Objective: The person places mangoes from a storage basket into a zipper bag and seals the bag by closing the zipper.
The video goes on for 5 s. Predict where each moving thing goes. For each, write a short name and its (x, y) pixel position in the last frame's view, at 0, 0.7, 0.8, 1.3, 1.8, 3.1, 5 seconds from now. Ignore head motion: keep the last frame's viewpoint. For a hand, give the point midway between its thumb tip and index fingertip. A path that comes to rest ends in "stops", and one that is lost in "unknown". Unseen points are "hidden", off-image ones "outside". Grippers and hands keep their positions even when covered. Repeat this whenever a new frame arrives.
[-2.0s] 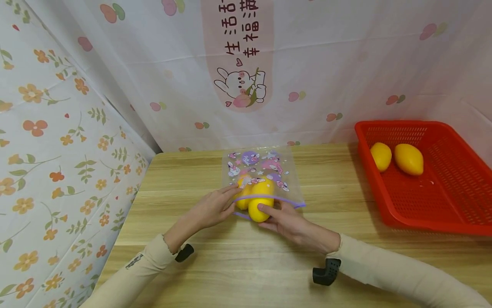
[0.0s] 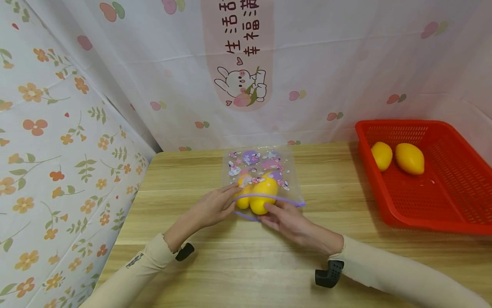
right hand: (269, 205) (269, 215) (269, 216) (273, 218) (290, 210) (344, 162) (397, 142)

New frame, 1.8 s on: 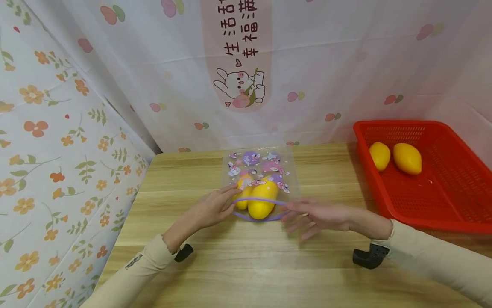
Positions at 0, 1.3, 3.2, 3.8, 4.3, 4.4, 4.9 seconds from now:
right hand: (289, 210) (342, 161) (395, 142) (385, 145) unknown

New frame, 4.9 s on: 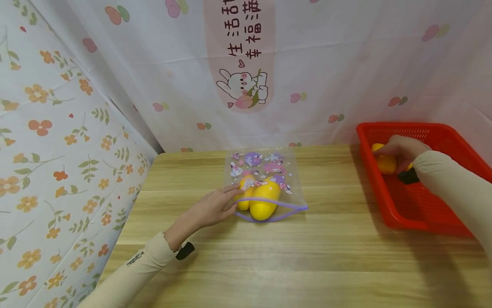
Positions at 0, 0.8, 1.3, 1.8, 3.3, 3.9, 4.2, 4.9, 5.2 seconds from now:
yellow mango: (384, 158) (394, 153) (398, 153) (395, 150) (360, 161) (347, 168) (341, 173) (334, 181) (332, 184)
right hand: (382, 159) (397, 154) (403, 149) (400, 145) (363, 156) (350, 165) (343, 169) (337, 176) (335, 180)

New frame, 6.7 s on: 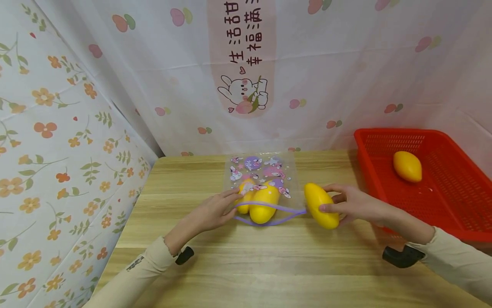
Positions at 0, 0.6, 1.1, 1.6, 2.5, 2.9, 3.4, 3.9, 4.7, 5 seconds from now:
yellow mango: (321, 206) (315, 213) (307, 221) (296, 227) (282, 233) (281, 232) (280, 230) (279, 229) (275, 226) (273, 224)
right hand: (323, 200) (318, 207) (309, 214) (297, 221) (285, 230) (284, 228) (283, 226) (283, 228) (278, 226) (277, 225)

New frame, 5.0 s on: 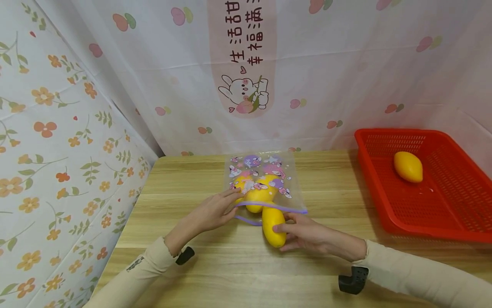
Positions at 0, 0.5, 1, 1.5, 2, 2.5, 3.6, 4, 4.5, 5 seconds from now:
yellow mango: (274, 224) (271, 221) (269, 219) (267, 215) (265, 214) (265, 213) (265, 207) (266, 205) (259, 200) (259, 202)
right hand: (278, 225) (276, 222) (273, 219) (271, 215) (270, 213) (270, 218) (267, 213) (268, 209) (267, 207) (268, 214)

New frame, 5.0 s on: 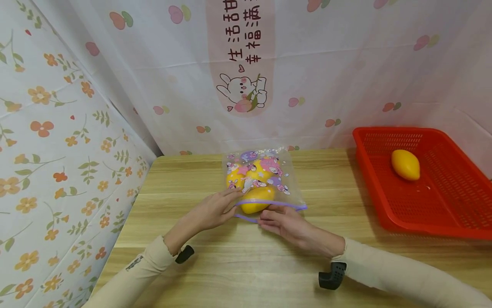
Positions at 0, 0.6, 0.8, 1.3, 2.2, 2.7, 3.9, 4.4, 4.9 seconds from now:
right hand: (267, 213) (271, 228) (276, 228) (292, 216) (326, 176) (344, 161) (389, 143) (400, 143) unknown

